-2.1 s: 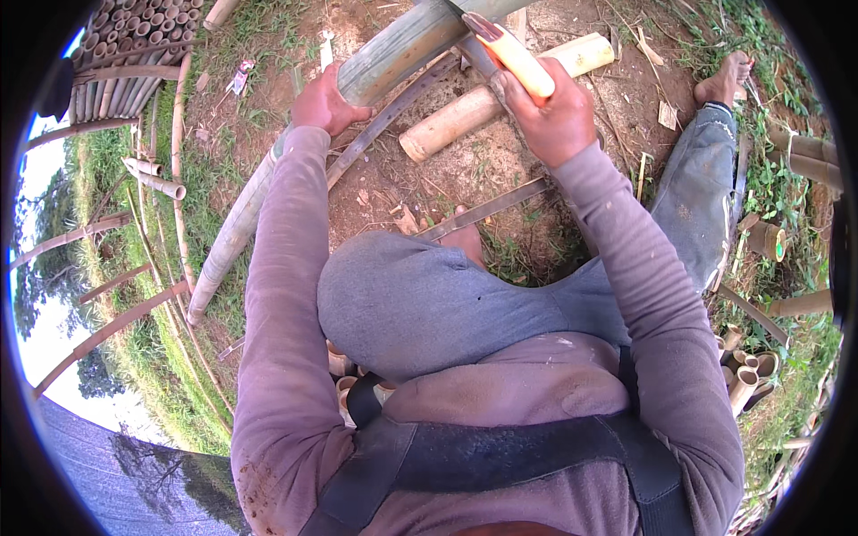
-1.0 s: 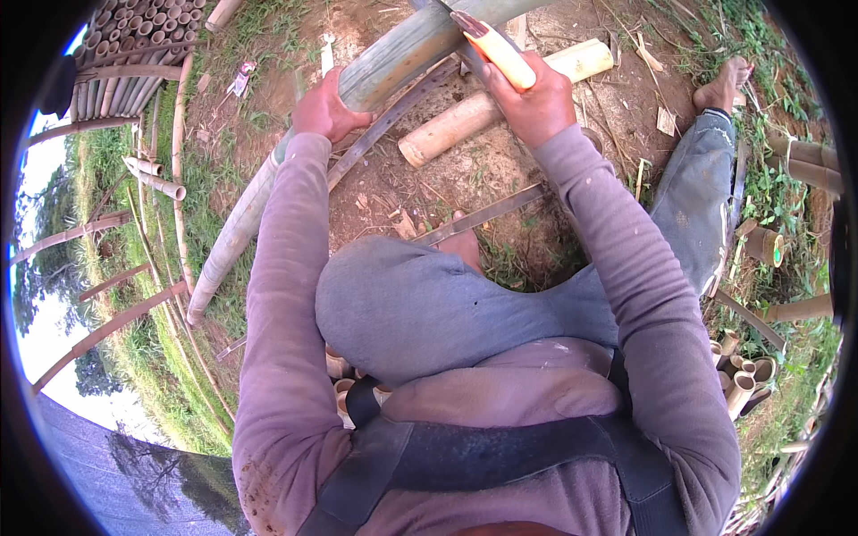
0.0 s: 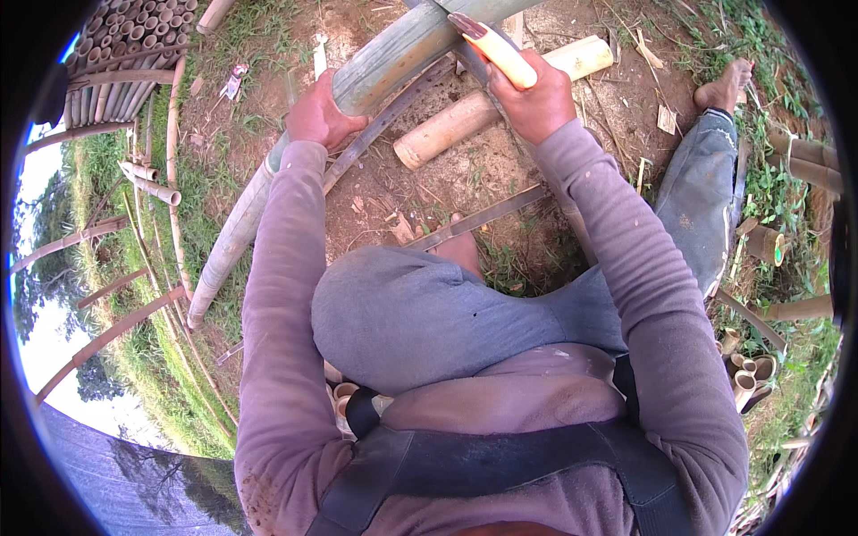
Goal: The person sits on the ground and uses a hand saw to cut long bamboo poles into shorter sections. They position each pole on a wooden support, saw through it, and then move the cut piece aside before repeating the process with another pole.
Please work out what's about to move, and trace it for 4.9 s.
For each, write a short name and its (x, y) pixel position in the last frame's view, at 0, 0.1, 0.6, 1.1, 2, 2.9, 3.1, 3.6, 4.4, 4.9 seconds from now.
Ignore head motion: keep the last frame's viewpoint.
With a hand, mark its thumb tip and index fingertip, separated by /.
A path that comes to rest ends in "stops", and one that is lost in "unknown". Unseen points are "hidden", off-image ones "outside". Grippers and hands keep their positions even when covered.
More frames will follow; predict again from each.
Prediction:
hand saw with orange handle: (465, 25) (450, 21) (451, 19) (476, 39) (522, 111) (439, 54) (461, 91) (429, 57) (454, 82) (440, 68)
shorter green bamboo section: (265, 174) (263, 176) (264, 175) (266, 177) (265, 181) (262, 199) (262, 202) (258, 206) (279, 187) (276, 189)
long green bamboo pole: (491, 7) (481, 4) (483, 10) (484, 14) (473, 17) (478, 34) (464, 24) (465, 22) (459, 41) (456, 36)
left hand: (363, 121)/(331, 76) (359, 122)/(328, 77) (361, 119)/(332, 74) (359, 122)/(324, 79) (357, 125)/(326, 78) (350, 147)/(317, 102) (347, 149)/(312, 104) (345, 153)/(314, 107) (373, 129)/(337, 78) (372, 134)/(338, 81)
right hand: (493, 86)/(505, 85) (477, 76)/(491, 73) (482, 69)/(496, 69) (506, 102)/(517, 99) (550, 184)/(555, 172) (461, 108)/(480, 108) (487, 151)/(503, 142) (440, 99)/(461, 98) (477, 143)/(496, 137) (453, 114)/(475, 112)

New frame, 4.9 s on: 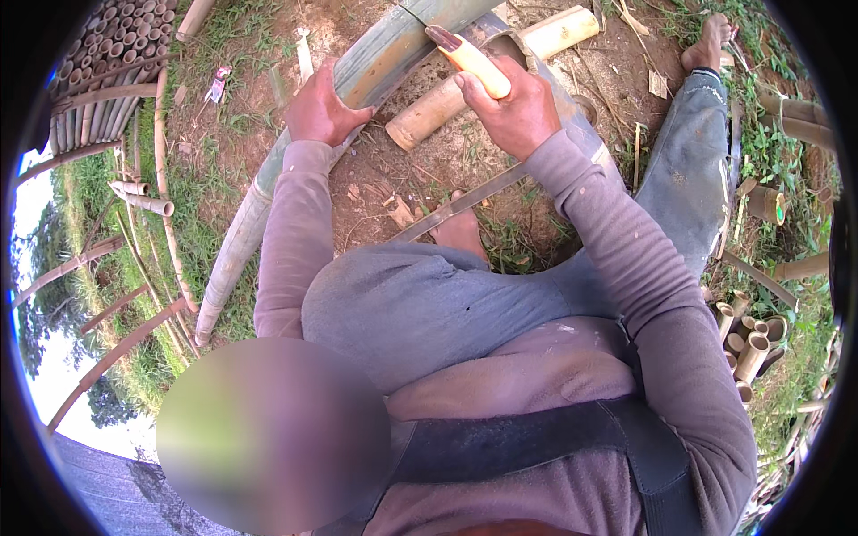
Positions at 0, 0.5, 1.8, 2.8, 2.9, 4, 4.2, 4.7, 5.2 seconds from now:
hand saw with orange handle: (441, 36) (423, 17) (531, 127) (519, 124) (540, 142) (500, 160) stops
shorter green bamboo section: (272, 172) (260, 168) (266, 173) (267, 160) (272, 160) (309, 257) (319, 247) (269, 317) (340, 497)
long green bamboo pole: (453, 9) (461, 4) (455, 11) outside stops
left hand: (370, 111)/(332, 59) (359, 107)/(330, 55) (362, 106)/(331, 56) (360, 103)/(325, 55) (365, 105)/(330, 56) (277, 290)/(279, 252) (289, 284)/(297, 244) (262, 412)/(242, 359) (345, 524)/(329, 494)
right hand: (456, 81)/(478, 80) (427, 46)/(462, 50) (567, 213)/(578, 200) (550, 197)/(564, 181) (575, 223)/(590, 204) (617, 40)/(616, 35) (611, 3)/(622, 17) outside (154, 273)/(194, 228)

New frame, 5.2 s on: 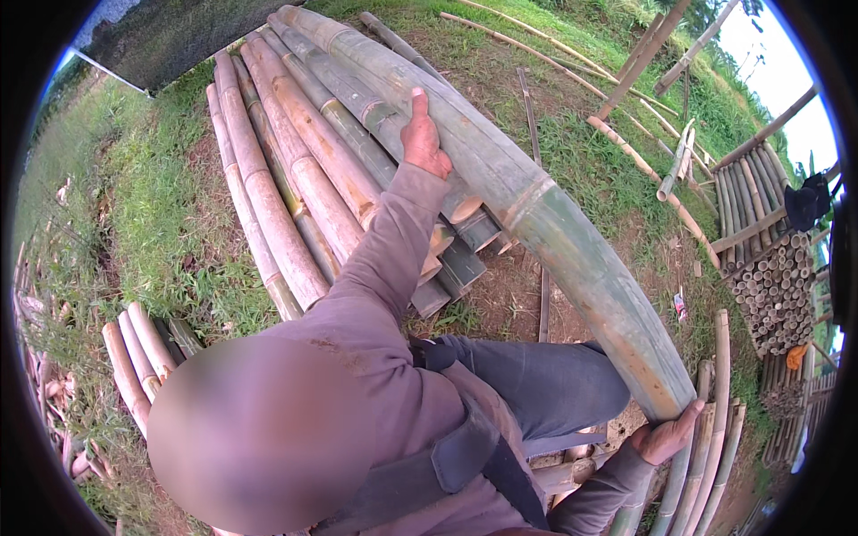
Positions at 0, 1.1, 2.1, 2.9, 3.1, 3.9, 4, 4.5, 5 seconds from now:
shorter green bamboo section: (496, 174) (423, 190) hidden hidden hidden hidden hidden hidden hidden
long green bamboo pole: (633, 509) (633, 509) (633, 509) outside outside (647, 465) (594, 442) (652, 434) (666, 342)
left hand: (414, 84)/(437, 96) (485, 291)/(530, 281) (610, 316)/(625, 297) (648, 446)/(645, 431) (643, 449)/(639, 439) (642, 246)/(632, 246) (630, 214)/(622, 231) (630, 221)/(634, 223) (632, 186)/(631, 196)
right hand: (703, 403)/(689, 387) (628, 448)/(639, 443) (559, 496)/(555, 493) (536, 504)/(531, 501) (535, 499)/(529, 497) outside outside/(621, 530) outside/(580, 535) (641, 493)/(636, 484)

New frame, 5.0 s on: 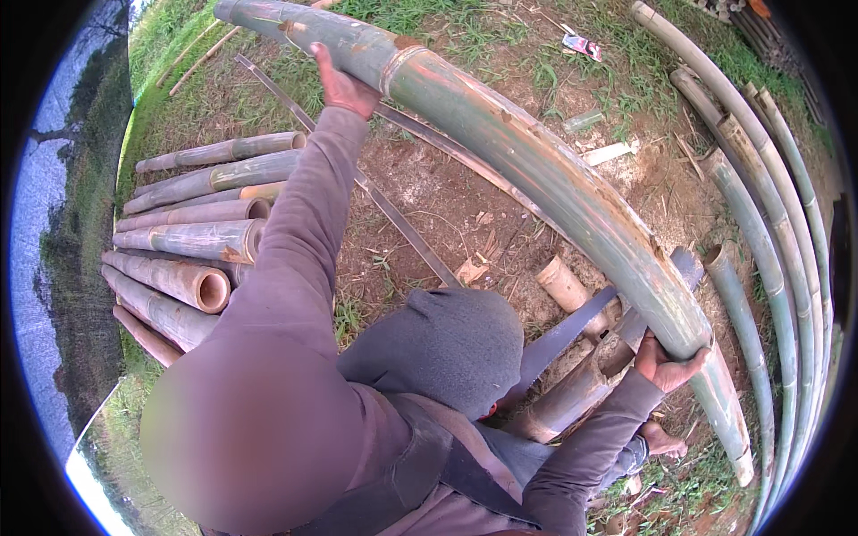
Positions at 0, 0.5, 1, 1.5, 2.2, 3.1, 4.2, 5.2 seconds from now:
long green bamboo pole: (530, 161) (544, 181) (567, 204) stops
thin bamboo measuring strip: (382, 204) (382, 204) (382, 204) (415, 233) (419, 185) (409, 159) (442, 146) (439, 149)
left hand: (307, 47)/(352, 36) (443, 94)/(436, 114) (482, 150)/(474, 152) (454, 295)/(467, 283) (430, 203)/(444, 199) (402, 154)/(416, 146) (522, 226)/(539, 226) (517, 219)/(530, 218)
right hand: (710, 350)/(703, 325) (577, 261)/(572, 249) (649, 352)/(676, 345) (653, 352)/(662, 358) (648, 351)/(657, 360) (659, 340)/(671, 346) (565, 290)/(584, 271) (558, 278)/(578, 259)

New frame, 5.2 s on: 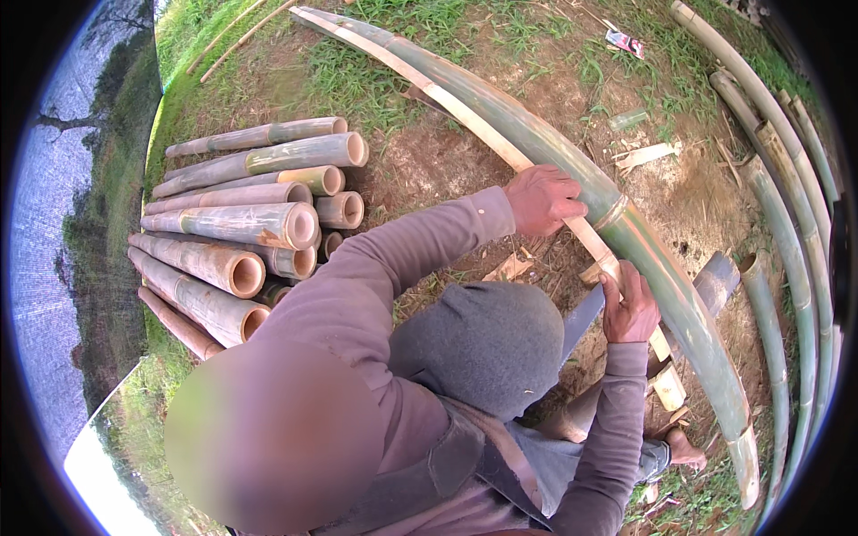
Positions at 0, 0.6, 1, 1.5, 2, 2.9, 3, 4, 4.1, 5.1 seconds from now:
hand saw with orange handle: (581, 319) (581, 319) (581, 319) (581, 319) (581, 319) (581, 319) (581, 319) (559, 328) (565, 325) (655, 383)
thin bamboo measuring strip: (493, 139) (506, 135) (540, 139) (579, 168) (534, 146) (506, 144) (519, 146) (533, 154) (540, 149) (549, 147)
left hand: (565, 215)/(578, 215) (578, 220)/(591, 202) (597, 207)/(606, 186) (595, 209)/(608, 190) (584, 223)/(601, 202) (574, 234)/(589, 214) (578, 236)/(594, 217) (571, 202)/(592, 188) (573, 199)/(594, 186) (576, 188)/(595, 175)
right hand: (603, 277)/(624, 259) (614, 268)/(633, 251) (631, 262)/(656, 251) (510, 390)/(525, 379) (649, 311)/(671, 297) (644, 314)/(662, 298) (646, 316)/(664, 303) (489, 382)/(508, 375) (496, 384)/(516, 379) (594, 438)/(622, 438)

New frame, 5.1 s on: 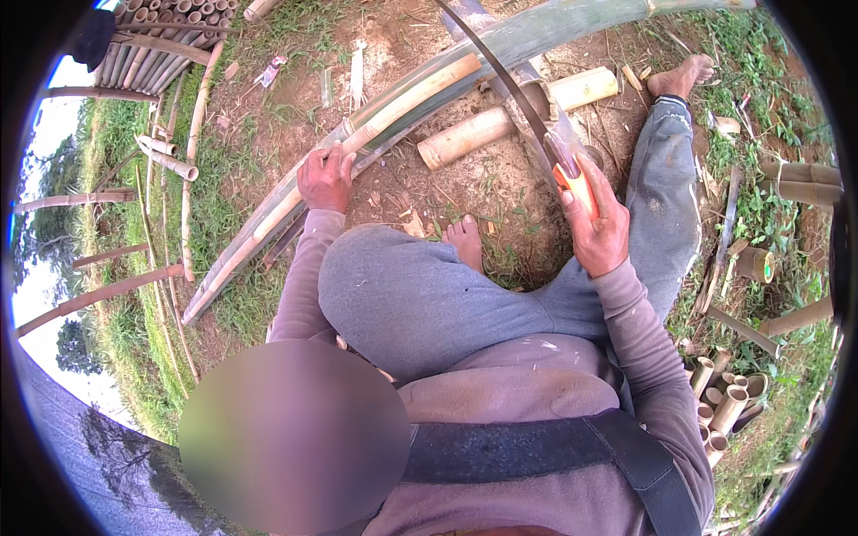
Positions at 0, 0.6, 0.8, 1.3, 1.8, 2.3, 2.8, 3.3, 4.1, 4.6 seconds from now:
hand saw with orange handle: (528, 110) (518, 108) (524, 121) (513, 103) (509, 94) (512, 84) (509, 79) (504, 90) (538, 120) (518, 89)
long green bamboo pole: (402, 107) (402, 107) (402, 107) (402, 107) (402, 107) (401, 105) (435, 81) (463, 62) (400, 102) (400, 99)
thin bamboo measuring strip: (315, 174) (314, 173) (317, 172) (316, 170) (337, 255) (477, 212) stops
left hand: (350, 160)/(338, 142) (351, 161)/(339, 143) (351, 161)/(340, 144) (350, 158)/(338, 141) (387, 196)/(370, 175) (359, 166)/(334, 125) (405, 132)/(378, 89) (398, 134)/(372, 92) (402, 133)/(378, 100) (402, 130)/(378, 96)
right hand: (571, 194)/(583, 158) (560, 185)/(568, 150) (563, 191)/(572, 156) (550, 171)/(559, 138) (546, 163)/(556, 130) (551, 155)/(558, 117) (542, 177)/(558, 120) (528, 160)/(550, 123) (572, 208)/(588, 172) (556, 166)/(567, 137)

